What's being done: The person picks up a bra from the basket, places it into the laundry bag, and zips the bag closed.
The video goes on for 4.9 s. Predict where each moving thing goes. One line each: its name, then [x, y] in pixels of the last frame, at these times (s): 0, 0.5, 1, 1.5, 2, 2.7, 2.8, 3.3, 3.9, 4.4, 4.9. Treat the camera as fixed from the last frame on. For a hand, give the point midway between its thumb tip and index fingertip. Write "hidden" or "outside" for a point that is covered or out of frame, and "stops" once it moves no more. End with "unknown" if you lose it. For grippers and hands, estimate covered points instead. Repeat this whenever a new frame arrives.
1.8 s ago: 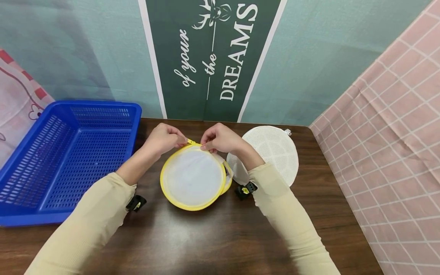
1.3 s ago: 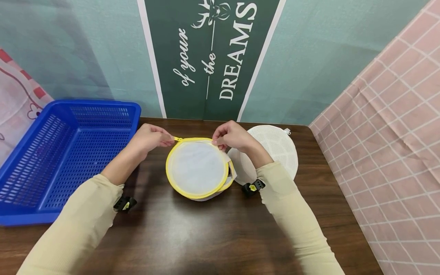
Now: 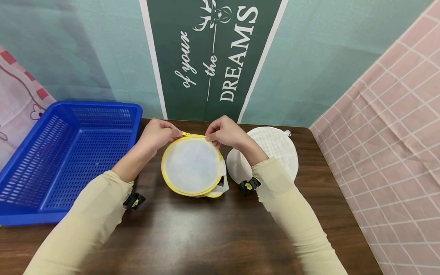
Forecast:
round mesh laundry bag with yellow zipper: [192, 167] [200, 164] [193, 166] [196, 174] [196, 173] [193, 173] [190, 172] [190, 176] [195, 172] [192, 172] [194, 175]
left hand: [182, 133] [172, 135] [176, 132] [189, 136] [183, 138] [179, 138] [180, 137] [189, 140] [177, 141] [176, 139] [186, 139]
right hand: [210, 139] [225, 142] [221, 151] [209, 148] [213, 147] [218, 154] [215, 154] [206, 152] [217, 152] [213, 152] [205, 151]

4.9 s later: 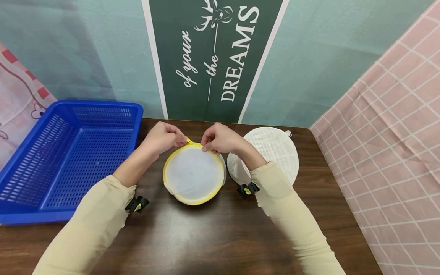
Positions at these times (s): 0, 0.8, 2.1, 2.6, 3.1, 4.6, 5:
left hand: [187, 138] [173, 139] [180, 139] [181, 141] [189, 138] [189, 142] [187, 142]
right hand: [206, 150] [220, 153] [216, 150] [215, 151] [207, 150] [208, 153] [212, 150]

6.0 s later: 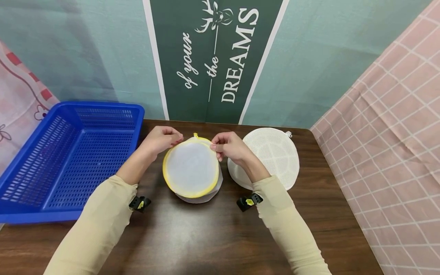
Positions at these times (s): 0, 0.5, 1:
round mesh laundry bag with yellow zipper: [192, 169] [193, 161] [194, 160]
left hand: [184, 137] [172, 143] [172, 148]

